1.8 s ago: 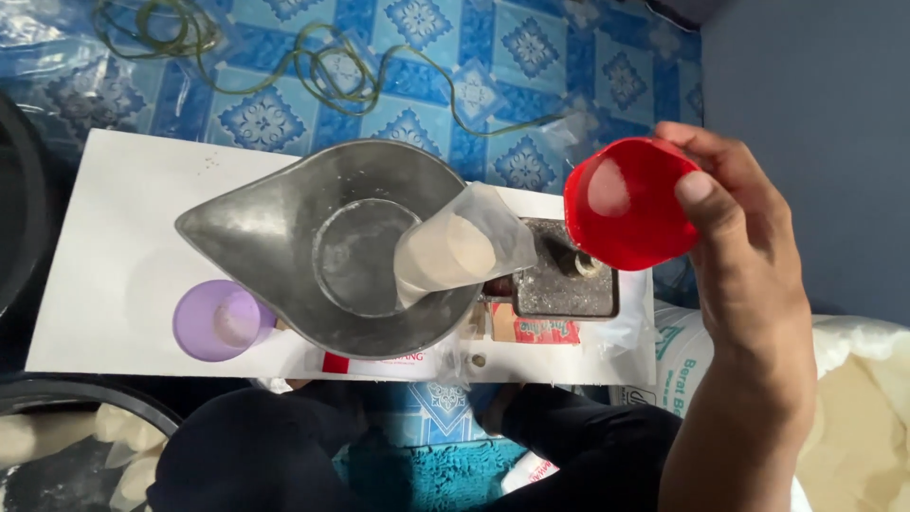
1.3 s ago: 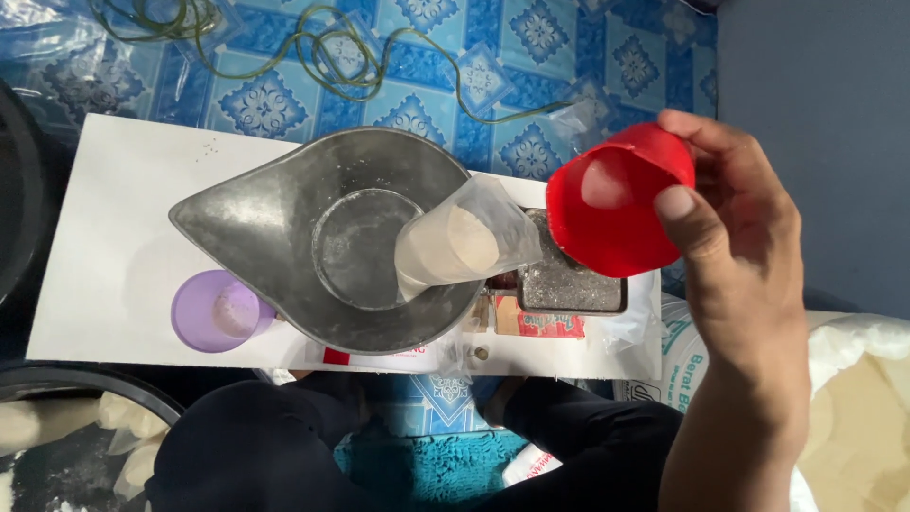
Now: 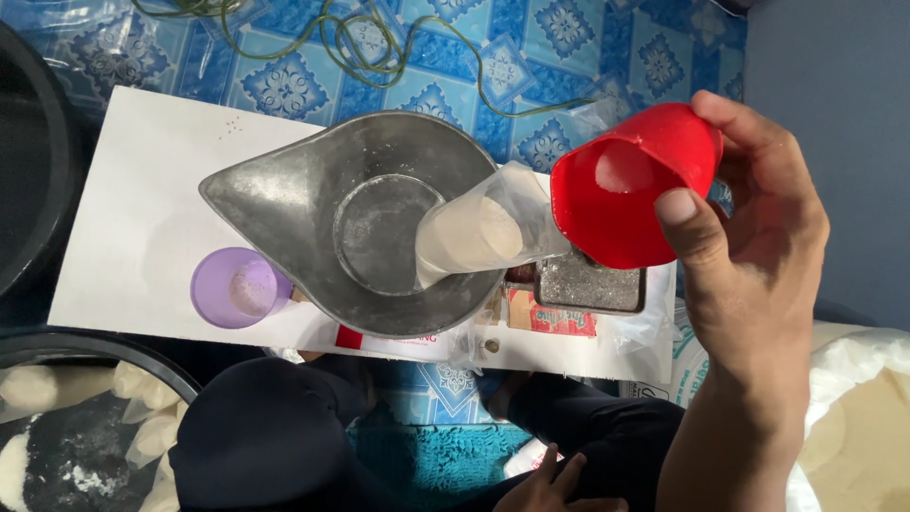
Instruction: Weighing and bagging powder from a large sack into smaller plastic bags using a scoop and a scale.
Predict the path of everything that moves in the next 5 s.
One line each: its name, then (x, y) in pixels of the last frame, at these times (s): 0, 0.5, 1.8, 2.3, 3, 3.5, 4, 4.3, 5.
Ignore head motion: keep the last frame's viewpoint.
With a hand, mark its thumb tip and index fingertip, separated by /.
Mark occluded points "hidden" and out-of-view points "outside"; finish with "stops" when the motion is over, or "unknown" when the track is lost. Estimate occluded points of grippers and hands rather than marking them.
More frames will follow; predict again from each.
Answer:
red plastic scoop cup: (633, 185) (634, 170) (607, 171) (618, 175) (634, 173) (637, 174) (669, 169) (680, 167) (706, 171)
left hand: outside/(633, 505) outside/(635, 496) outside/(635, 490) outside/(632, 492) outside/(625, 492) outside/(622, 494) (597, 495)/(615, 469) (513, 333)/(536, 266) (512, 320)/(530, 259)
right hand: (674, 199)/(703, 108) (640, 208)/(711, 96) (612, 188)/(673, 101) (627, 197)/(688, 102) (647, 192)/(707, 101) (649, 194)/(711, 103) (695, 191)/(757, 95) (704, 181)/(763, 95) (731, 186)/(795, 98)

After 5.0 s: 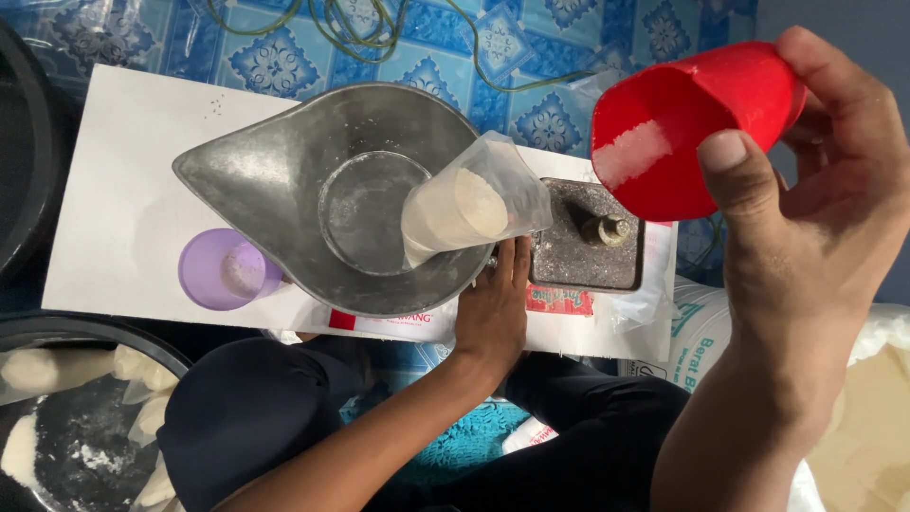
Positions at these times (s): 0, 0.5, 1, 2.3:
left hand: (504, 299)/(521, 236) (532, 361)/(542, 328) (539, 419)/(546, 387) (536, 418)/(546, 379)

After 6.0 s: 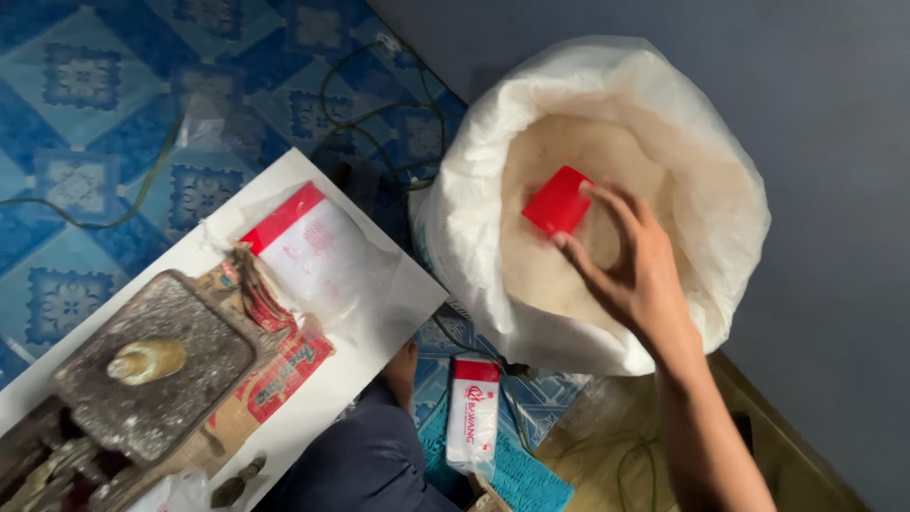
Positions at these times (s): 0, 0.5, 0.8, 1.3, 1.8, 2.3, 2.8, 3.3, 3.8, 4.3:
red plastic scoop cup: (557, 202) (525, 227) stops
right hand: (556, 243)/(576, 187) (184, 492)/(164, 425) outside outside outside outside outside outside outside outside

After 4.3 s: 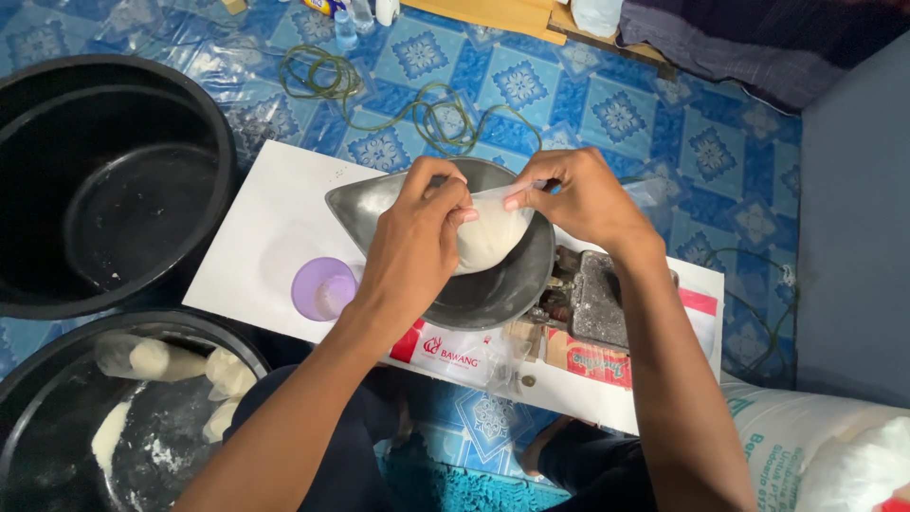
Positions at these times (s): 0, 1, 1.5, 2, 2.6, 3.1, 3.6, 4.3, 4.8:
clear plastic bag of powder: (492, 226) (533, 178) (547, 191) (564, 181) (569, 183) (581, 172) (578, 188) (582, 186) (573, 172)
left hand: (469, 205)/(462, 219) (548, 254)/(506, 164) (551, 299)/(530, 202) (551, 282)/(529, 217) (539, 290)/(533, 221) (570, 272)/(543, 215) (567, 286)/(555, 222) (577, 278)/(550, 202) (582, 275)/(560, 203)
right hand: (505, 201)/(505, 196) (564, 136)/(580, 135) (578, 137)/(598, 143) (612, 120)/(633, 129) (617, 119)/(636, 128) (641, 117)/(649, 130) (636, 129)/(645, 137) (688, 217)/(690, 104) (565, 304)/(595, 240)

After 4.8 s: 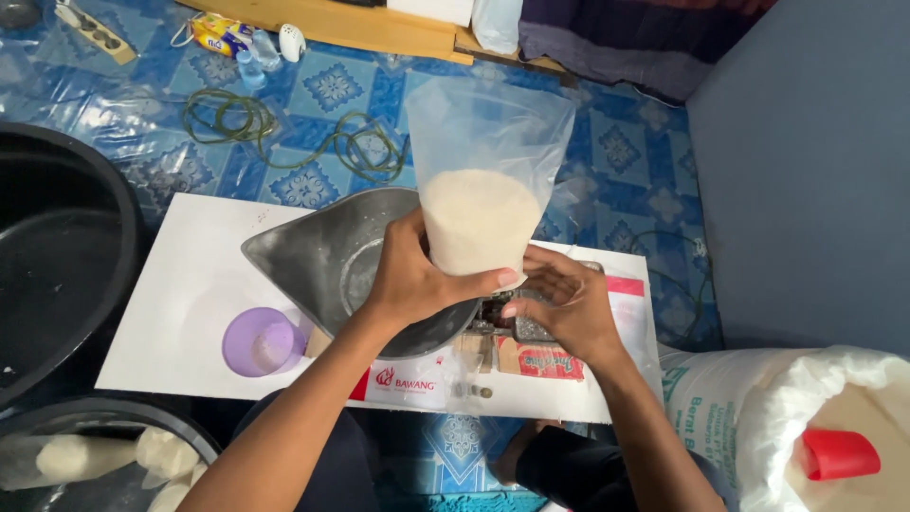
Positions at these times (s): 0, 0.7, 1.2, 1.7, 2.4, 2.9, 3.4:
clear plastic bag of powder: (483, 189) (466, 179) (779, 215) outside outside outside outside
left hand: (503, 287)/(474, 221) (514, 273)/(475, 215) (865, 333)/(800, 261) outside outside outside outside
right hand: (500, 314)/(517, 248) (518, 277)/(516, 259) (758, 332)/(759, 316) outside outside outside outside

